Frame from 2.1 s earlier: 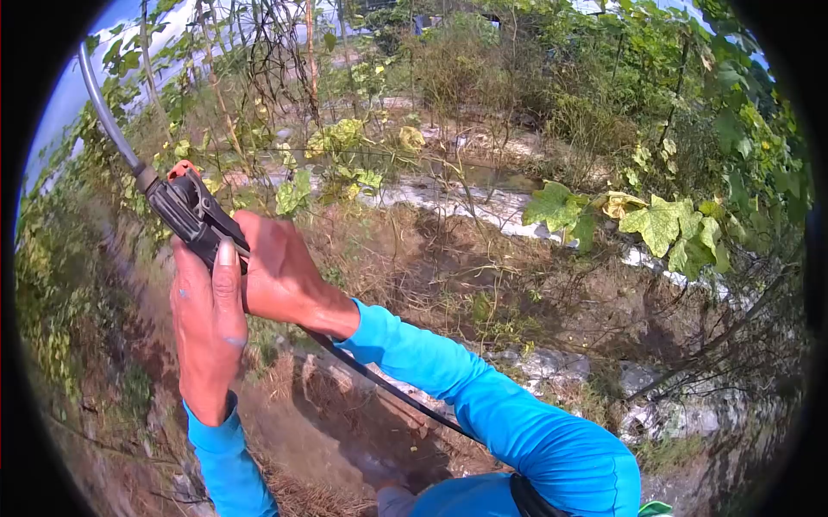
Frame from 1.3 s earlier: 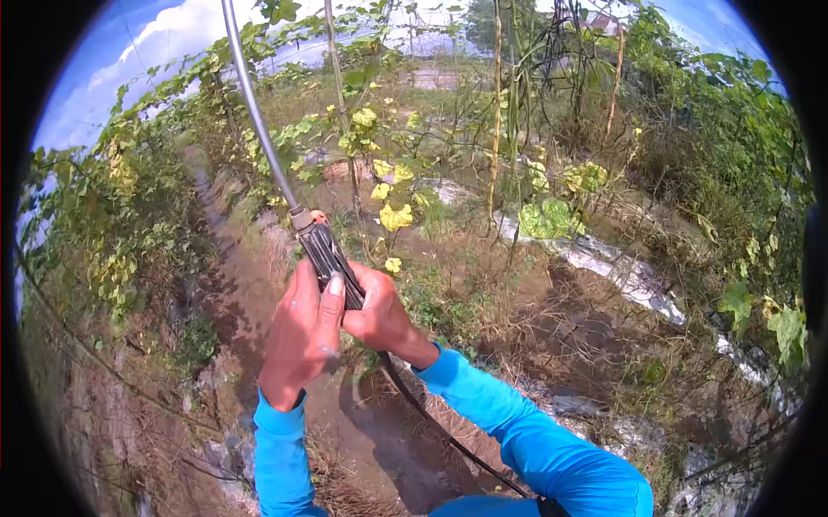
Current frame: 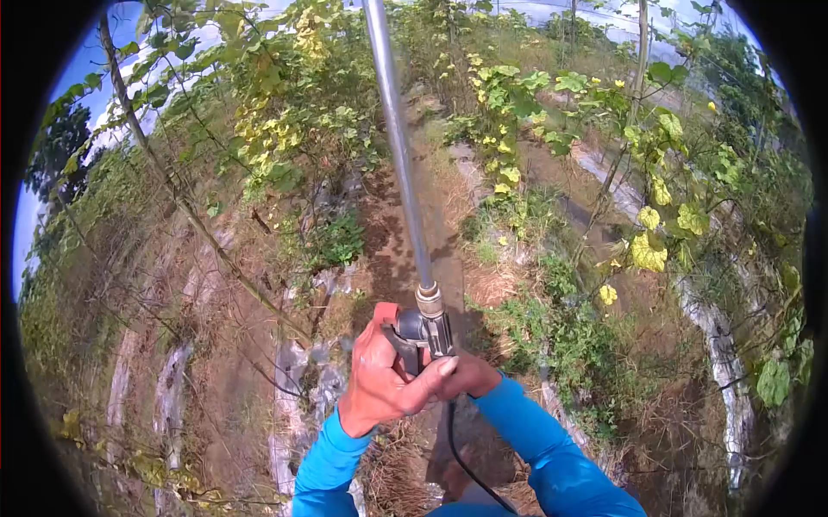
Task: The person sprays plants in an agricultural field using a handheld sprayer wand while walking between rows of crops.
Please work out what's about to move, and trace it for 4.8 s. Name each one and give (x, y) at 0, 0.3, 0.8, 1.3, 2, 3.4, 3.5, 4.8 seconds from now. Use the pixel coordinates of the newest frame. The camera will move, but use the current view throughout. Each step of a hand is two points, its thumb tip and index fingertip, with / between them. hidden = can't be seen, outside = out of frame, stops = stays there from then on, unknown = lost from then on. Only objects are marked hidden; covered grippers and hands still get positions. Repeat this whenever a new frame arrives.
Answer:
metal sprayer wand with black trigger handle: (430, 302) (362, 231) (360, 207) (477, 172) (493, 125) (442, 49) (439, 47) (417, 24)
left hand: (450, 365)/(423, 342) (396, 255)/(383, 239) (380, 213)/(387, 215) (518, 197)/(514, 183) (520, 144)/(521, 141) (450, 64)/(449, 56) (447, 60)/(443, 51) (412, 35)/(413, 36)
right hand: (424, 399)/(391, 368) (405, 319)/(377, 301) (384, 272)/(377, 261) (507, 222)/(512, 197) (519, 163)/(525, 144) (441, 72)/(445, 70) (439, 69)/(441, 68) (420, 39)/(412, 40)

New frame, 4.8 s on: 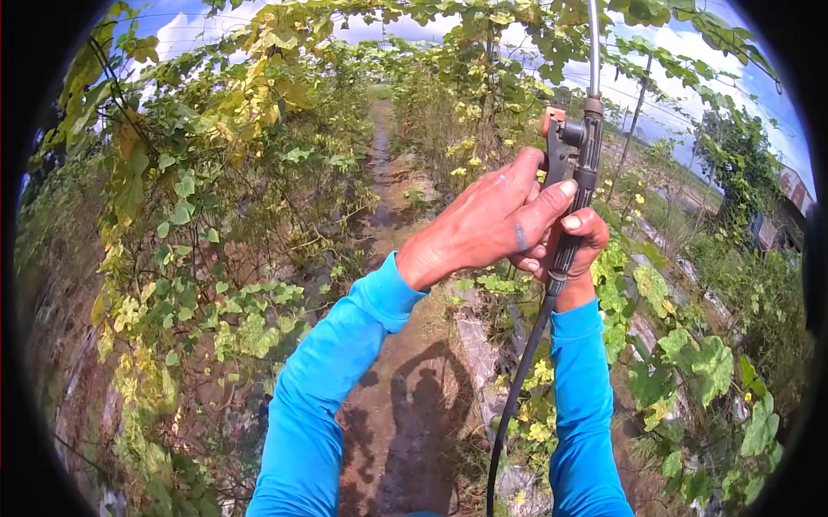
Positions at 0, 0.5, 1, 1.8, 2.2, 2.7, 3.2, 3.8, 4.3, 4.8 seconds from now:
metal sprayer wand with black trigger handle: (591, 129) (536, 125) (512, 159) (385, 169) (353, 93) (328, 83) (334, 81) (360, 98) (407, 150) (426, 201)
left hand: (562, 190)/(542, 178) (501, 191)/(496, 170) (482, 202)/(478, 196) (381, 177)/(372, 158) (352, 206)/(361, 208) (381, 261)/(384, 270) (377, 261)/(380, 272) (381, 255)/(386, 266) (394, 244)/(398, 254) (400, 246)/(404, 254)
right hand: (575, 218)/(537, 205) (545, 214)/(518, 206) (509, 227)/(488, 215) (388, 215)/(376, 211) (358, 126)/(349, 131) (333, 115)/(322, 120) (331, 116)/(326, 119) (357, 132)/(360, 135) (403, 178)/(410, 179) (435, 223)/(444, 221)

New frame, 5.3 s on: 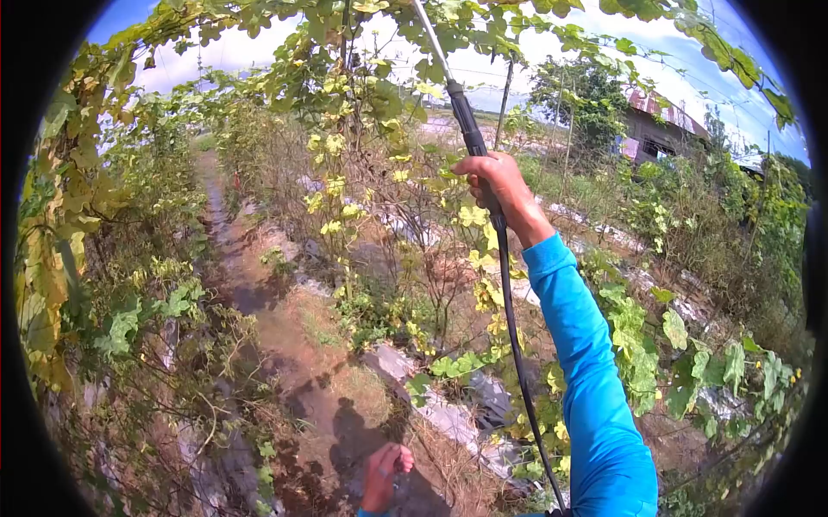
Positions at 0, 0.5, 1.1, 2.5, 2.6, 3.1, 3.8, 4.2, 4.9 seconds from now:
metal sprayer wand with black trigger handle: (457, 96) (495, 100) (364, 138) (306, 236) (300, 227) (236, 202) (250, 180) (258, 178) (254, 173)
left hand: (394, 448)/(406, 455) (359, 449)/(373, 457) (310, 411)/(321, 416) (302, 291)/(312, 297) (297, 290)/(305, 296) (251, 273)/(259, 280) (258, 256)/(266, 262) (268, 244)/(273, 249) (263, 244)/(267, 246)
right hand: (461, 168)/(466, 173) (477, 157)/(482, 165) (356, 195)/(352, 205) (306, 267)/(303, 266) (299, 257)/(293, 257) (239, 232)/(234, 235) (252, 205)/(248, 208) (255, 201)/(254, 200) (250, 188)/(254, 187)

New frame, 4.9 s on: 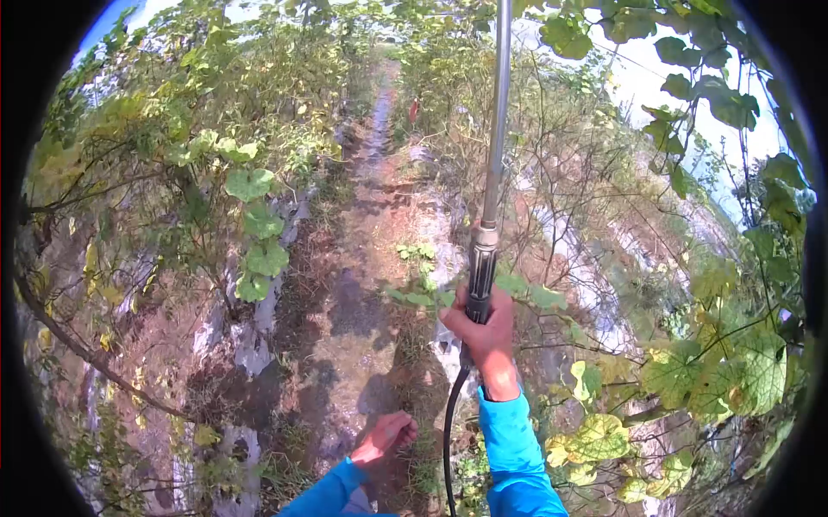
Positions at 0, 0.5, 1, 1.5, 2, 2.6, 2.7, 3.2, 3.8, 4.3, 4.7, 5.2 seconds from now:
metal sprayer wand with black trigger handle: (485, 238) (463, 106) (469, 77) (451, 71) (439, 32) (440, 38) (437, 36) (417, 32) (415, 35) (416, 40) (410, 85) (387, 158)
left hand: (406, 416)/(413, 427) (378, 312)/(382, 325) (362, 284)/(367, 296) (364, 234)/(368, 244) (375, 230)/(379, 239) (376, 213)/(378, 225) (375, 211)/(377, 222) (365, 212)/(367, 221) (360, 210)/(362, 223) (360, 210)/(361, 223) (365, 214)/(368, 224) (403, 161)/(403, 155)
right hand: (442, 310)/(459, 306) (436, 148)/(451, 151) (441, 116)/(449, 123) (427, 100)/(433, 105) (423, 62)/(419, 67) (429, 71)/(422, 77) (427, 69)/(420, 75) (415, 60)/(405, 64) (410, 63)/(403, 67) (401, 67)/(398, 71) (388, 107)/(395, 109) (396, 173)/(406, 170)

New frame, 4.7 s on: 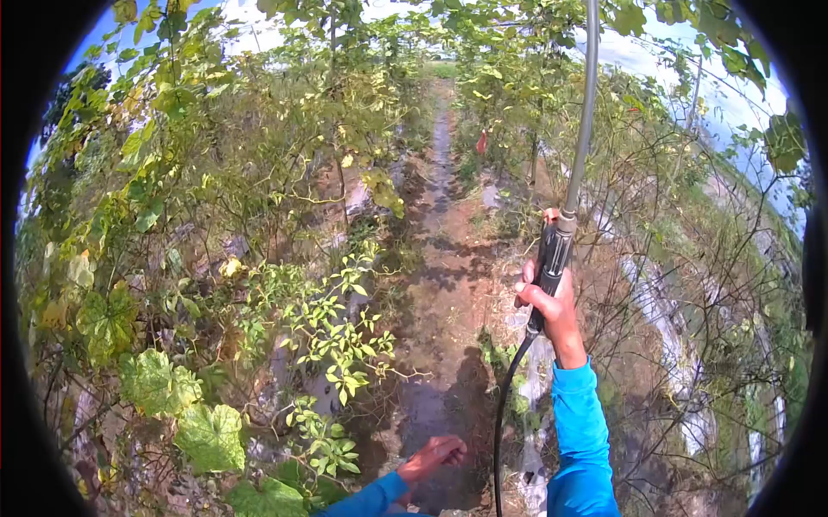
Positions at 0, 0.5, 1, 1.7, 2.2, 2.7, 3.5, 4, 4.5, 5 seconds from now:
metal sprayer wand with black trigger handle: (565, 222) (505, 375) (569, 320) (443, 162) (405, 94) (403, 70) (414, 127) (392, 160) (425, 138) (424, 134)
left hand: (459, 440)/(463, 452) (538, 393)/(534, 364) (579, 353)/(583, 337) (459, 185)/(461, 179) (416, 113)/(411, 110) (410, 87)/(401, 88) (421, 139)/(413, 132) (393, 171)/(383, 164) (433, 148)/(428, 143) (434, 140)/(436, 141)
right hand: (518, 285)/(532, 283) (519, 404)/(535, 391) (565, 347)/(577, 340) (459, 269)/(471, 259) (444, 294)/(434, 305) (433, 239)/(425, 252) (435, 276)/(431, 290) (435, 280)/(428, 291) (451, 267)/(443, 274) (465, 241)/(457, 251)

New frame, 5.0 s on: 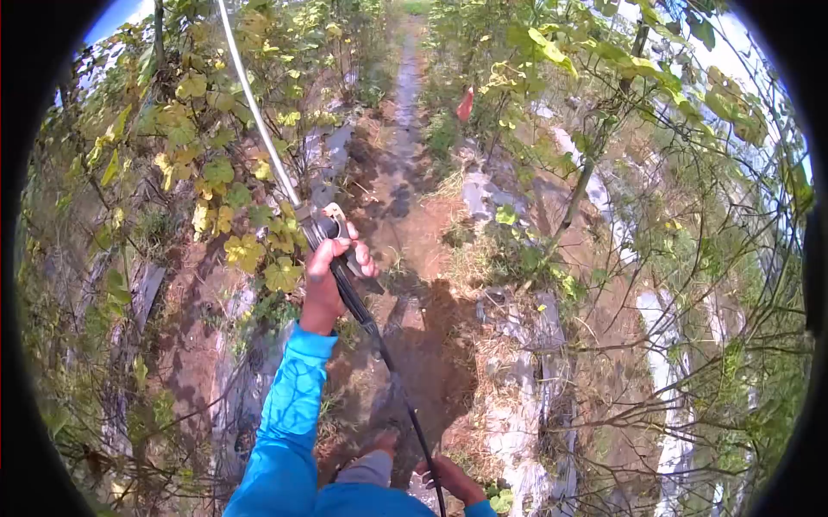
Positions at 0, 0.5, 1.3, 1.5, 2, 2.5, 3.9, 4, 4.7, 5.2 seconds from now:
metal sprayer wand with black trigger handle: (304, 215) (346, 153) (370, 79) (346, 81) (342, 73) (333, 58) (336, 46) (337, 45) (361, 44) (373, 46)
left hand: (339, 239)/(352, 233) (367, 172)/(376, 169) (385, 87)/(387, 89) (362, 87)/(362, 88) (352, 78)/(340, 76) (336, 61)/(327, 58) (344, 48)/(339, 47) (346, 47)/(342, 47) (371, 47)/(367, 46) (384, 48)/(379, 47)
right hand: (435, 456)/(418, 468) (451, 372)/(440, 385) (432, 256)/(427, 271) (450, 224)/(443, 234) (435, 219)/(431, 227) (430, 149)/(427, 156) (408, 124)/(407, 129) (407, 122)/(407, 128) (412, 119)/(411, 126) (423, 115)/(422, 122)

